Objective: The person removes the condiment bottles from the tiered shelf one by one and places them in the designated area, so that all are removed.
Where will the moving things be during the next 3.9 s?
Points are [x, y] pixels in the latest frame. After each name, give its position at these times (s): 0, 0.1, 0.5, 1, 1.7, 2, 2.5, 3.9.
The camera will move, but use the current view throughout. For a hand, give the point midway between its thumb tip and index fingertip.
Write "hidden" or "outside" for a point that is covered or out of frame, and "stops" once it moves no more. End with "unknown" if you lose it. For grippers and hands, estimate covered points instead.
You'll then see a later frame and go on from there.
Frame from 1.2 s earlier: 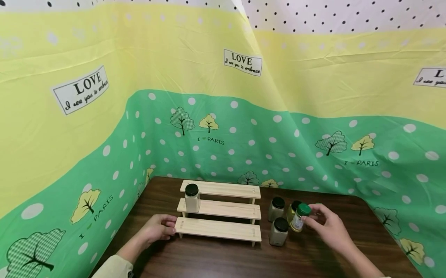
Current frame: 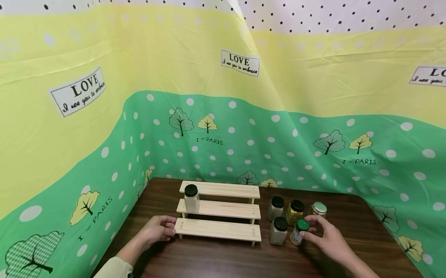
right hand: [309, 226] [309, 223] [298, 206] [250, 190] [208, 194] [203, 196] [201, 197] [204, 196]

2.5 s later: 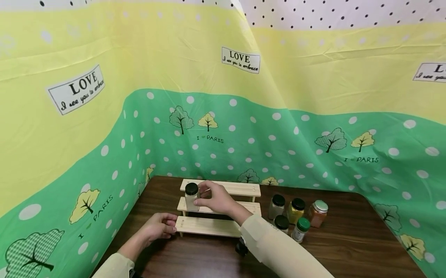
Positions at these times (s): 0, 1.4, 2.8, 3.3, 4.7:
black-lidded jar of white powder: [192, 197] [197, 196] [263, 193] [294, 195] [324, 228]
right hand: [201, 196] [204, 194] [275, 190] [309, 190] [342, 225]

